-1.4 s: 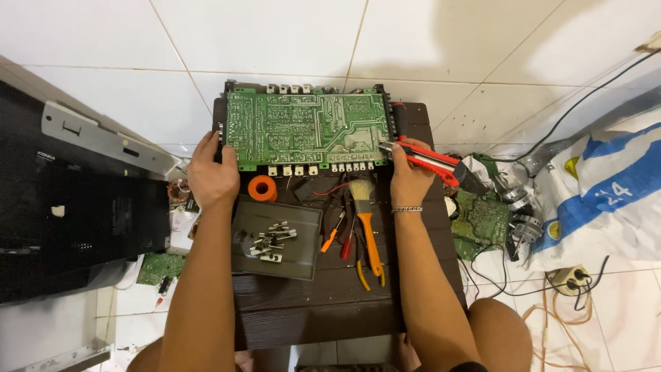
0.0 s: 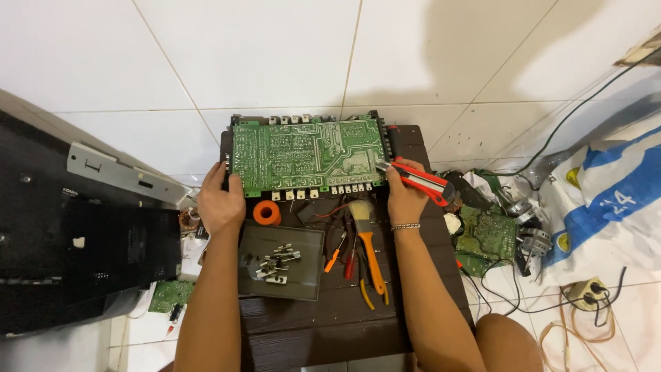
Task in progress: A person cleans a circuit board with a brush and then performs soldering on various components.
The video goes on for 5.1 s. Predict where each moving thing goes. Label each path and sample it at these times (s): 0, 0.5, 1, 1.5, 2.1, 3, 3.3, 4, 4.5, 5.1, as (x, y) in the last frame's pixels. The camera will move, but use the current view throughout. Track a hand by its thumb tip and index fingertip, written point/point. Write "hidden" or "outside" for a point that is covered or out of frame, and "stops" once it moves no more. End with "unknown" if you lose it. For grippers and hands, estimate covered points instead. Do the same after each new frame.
red utility knife: (417, 180) (415, 181) (425, 180) (434, 181) (435, 181) (443, 173) (438, 181) (429, 188) (425, 190) (423, 194)
right hand: (386, 168)/(397, 162) (386, 169)/(397, 162) (396, 170)/(404, 164) (406, 171)/(412, 168) (409, 169)/(413, 166) (414, 157)/(421, 150) (415, 167)/(423, 157) (399, 176)/(407, 167) stops

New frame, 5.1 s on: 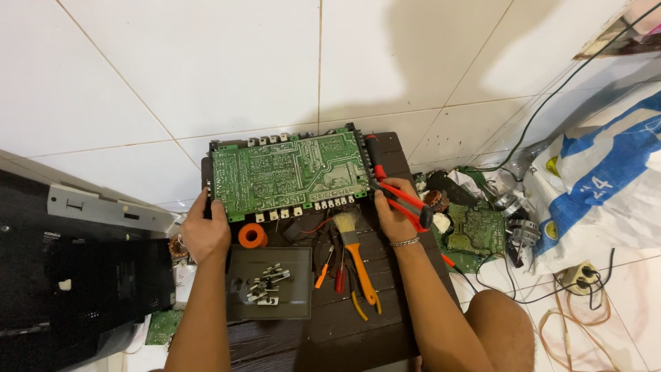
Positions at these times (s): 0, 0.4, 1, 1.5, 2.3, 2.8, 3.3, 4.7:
red utility knife: (403, 203) (395, 206) (416, 195) (403, 199) (402, 216) stops
orange-handled paintbrush: (355, 254) (355, 254) (355, 254) (355, 254) (357, 247) (381, 191) (381, 181) (334, 209)
right hand: (377, 190)/(384, 182) (372, 192)/(379, 183) (396, 185)/(401, 176) (394, 212)/(413, 212) (361, 268)/(355, 232) (364, 196)/(364, 186) (379, 174)/(372, 168) (336, 205)/(325, 202)

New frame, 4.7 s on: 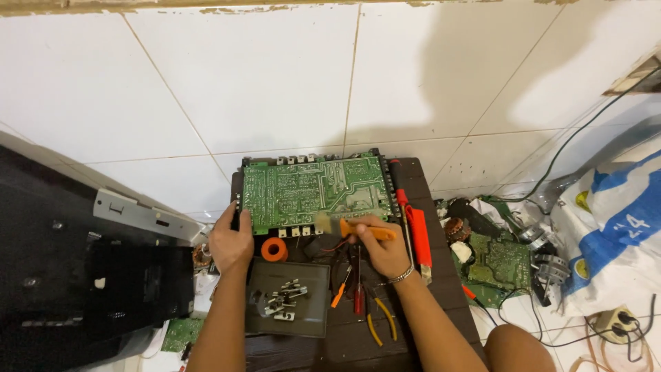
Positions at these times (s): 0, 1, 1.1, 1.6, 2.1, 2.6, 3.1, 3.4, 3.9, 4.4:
orange-handled paintbrush: (355, 228) (371, 208) (365, 220) (371, 204) (385, 203) (411, 216) (352, 216) (340, 228) (375, 201) (370, 170)
left hand: (246, 212)/(234, 203) (245, 212)/(234, 205) (244, 211)/(233, 204) (238, 204)/(235, 208) (238, 201)/(241, 211) (239, 211)/(233, 207) stops
right hand: (357, 225)/(347, 221) (375, 212)/(370, 204) (372, 217)/(364, 213) (374, 210)/(372, 199) (389, 205)/(390, 195) (412, 209)/(405, 218) (346, 226)/(341, 214) (337, 236)/(327, 227) (373, 211)/(368, 197) (360, 179)/(364, 169)

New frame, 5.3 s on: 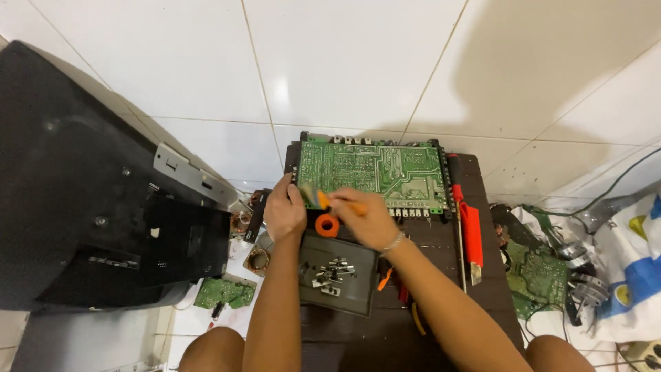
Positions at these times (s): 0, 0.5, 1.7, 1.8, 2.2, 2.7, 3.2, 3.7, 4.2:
orange-handled paintbrush: (330, 202) (439, 213) (415, 230) (440, 237) (441, 275) stops
orange and black soldering iron: (515, 289) (515, 289) (515, 289) (515, 289) (515, 289) (515, 289) (499, 297) (547, 297) (627, 231)
left hand: (290, 186)/(288, 175) (288, 189)/(287, 176) (288, 188)/(287, 176) (289, 187)/(288, 176) (283, 187)/(281, 179) (282, 184)/(283, 177) (280, 190)/(278, 182) (293, 181)/(287, 173) (358, 233)/(331, 210)
right hand: (332, 204)/(325, 200) (441, 222)/(436, 210) (420, 246)/(411, 231) (432, 260)/(431, 240) (459, 312)/(464, 267) (513, 298)/(496, 304) (501, 295)/(491, 300) (517, 264)/(525, 273) (585, 221)/(576, 202)

